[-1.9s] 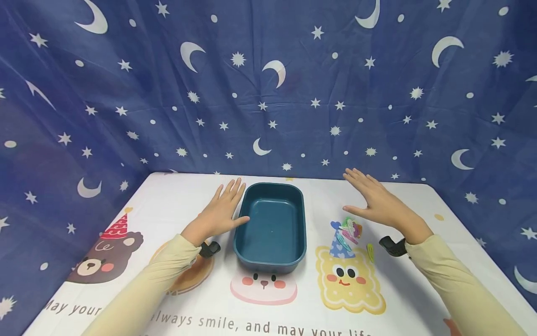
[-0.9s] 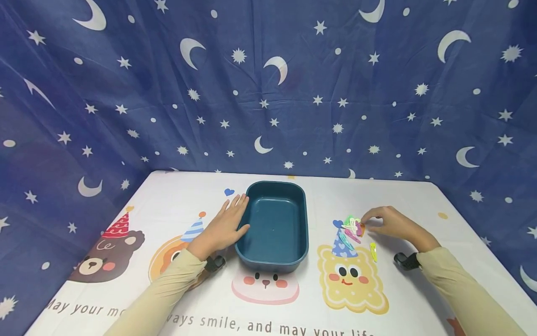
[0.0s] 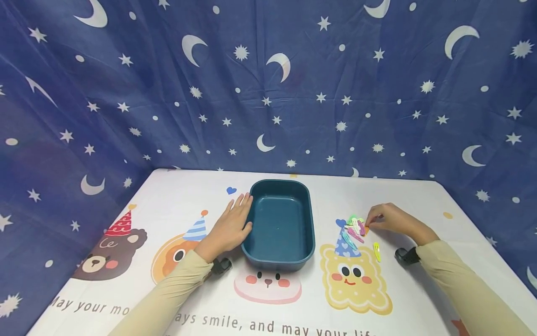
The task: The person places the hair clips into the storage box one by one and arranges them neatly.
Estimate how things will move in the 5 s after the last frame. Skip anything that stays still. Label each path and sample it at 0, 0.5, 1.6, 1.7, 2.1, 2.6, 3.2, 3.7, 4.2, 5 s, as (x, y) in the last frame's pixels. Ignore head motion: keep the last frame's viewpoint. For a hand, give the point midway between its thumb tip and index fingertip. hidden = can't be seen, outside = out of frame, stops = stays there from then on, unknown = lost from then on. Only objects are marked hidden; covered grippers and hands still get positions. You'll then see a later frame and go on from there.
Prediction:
orange hair clip: (367, 230) (366, 228) (375, 217) (372, 210) (335, 187) (285, 190) (266, 198) (262, 206) stops
right hand: (366, 228) (365, 229) (379, 218) (377, 212) (341, 190) (292, 190) (271, 198) (268, 206) (271, 208) (294, 190)

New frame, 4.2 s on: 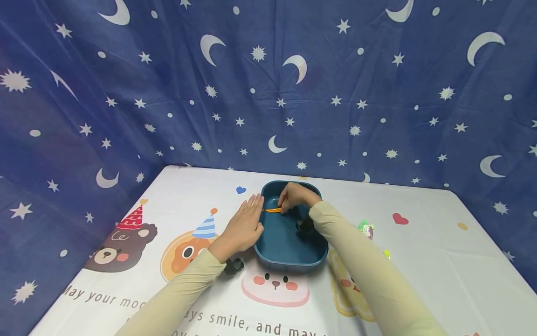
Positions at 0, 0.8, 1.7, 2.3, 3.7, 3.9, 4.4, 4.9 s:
right hand: (280, 210) (305, 192) (367, 228) (370, 238) (373, 224) (373, 225) (377, 226) (378, 228)

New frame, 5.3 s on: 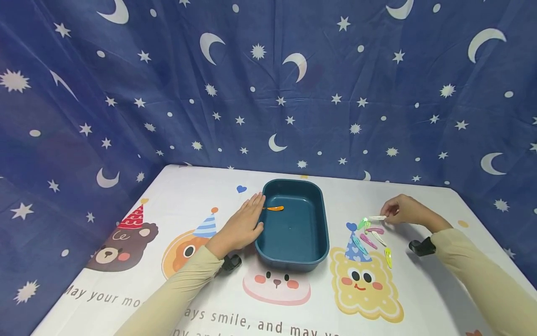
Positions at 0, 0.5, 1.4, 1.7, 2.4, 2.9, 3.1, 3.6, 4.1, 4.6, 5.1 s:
white hair clip: (377, 218) (366, 202) (304, 192) (291, 191) (278, 197) (276, 201) stops
right hand: (384, 220) (372, 206) (312, 193) (299, 192) (285, 198) (282, 202) (281, 202) (284, 201) (291, 191) (309, 180) (337, 191)

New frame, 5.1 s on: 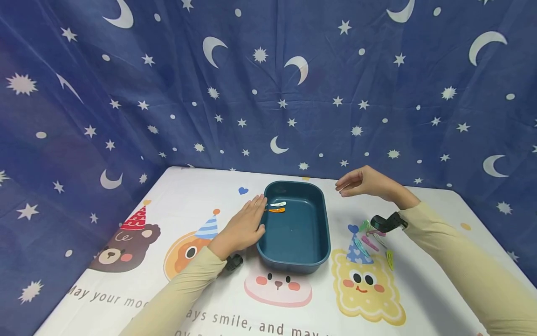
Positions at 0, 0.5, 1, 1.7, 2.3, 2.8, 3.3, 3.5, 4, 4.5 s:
pink hair clip: (378, 233) (378, 233) (376, 231) (381, 227) (382, 223) (384, 222) (384, 222) (386, 215) (373, 195) (332, 189)
right hand: (338, 193) (365, 215) (377, 231) (384, 227) (386, 221) (386, 222) (388, 223) (390, 218) (377, 197) (337, 192)

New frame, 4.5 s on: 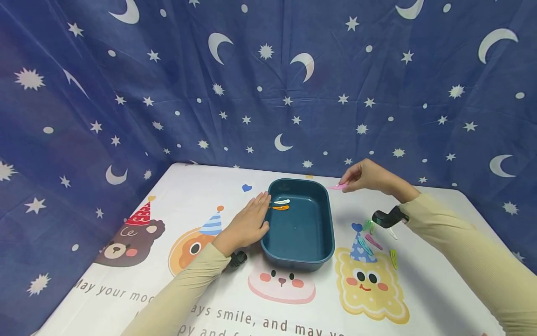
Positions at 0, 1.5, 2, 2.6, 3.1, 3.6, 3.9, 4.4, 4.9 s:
pink hair clip: (337, 187) (281, 211) stops
right hand: (342, 190) (285, 211) (286, 213) (289, 209) (300, 197) (325, 197) (341, 201) (363, 211) (381, 219)

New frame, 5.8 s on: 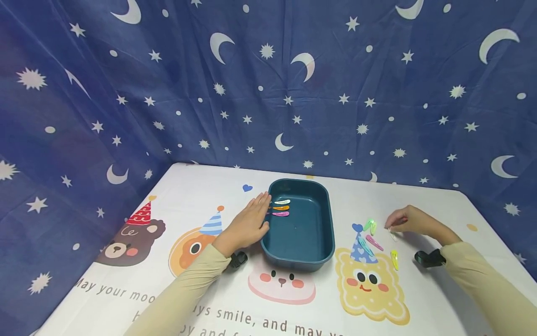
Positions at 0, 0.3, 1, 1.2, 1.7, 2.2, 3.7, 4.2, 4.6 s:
white hair clip: (392, 232) (393, 234) (392, 233) (393, 232) (392, 220) (377, 202) (291, 204) (281, 215) (280, 220)
right hand: (387, 231) (393, 233) (396, 235) (396, 235) (398, 223) (381, 205) (298, 205) (288, 214) (286, 219)

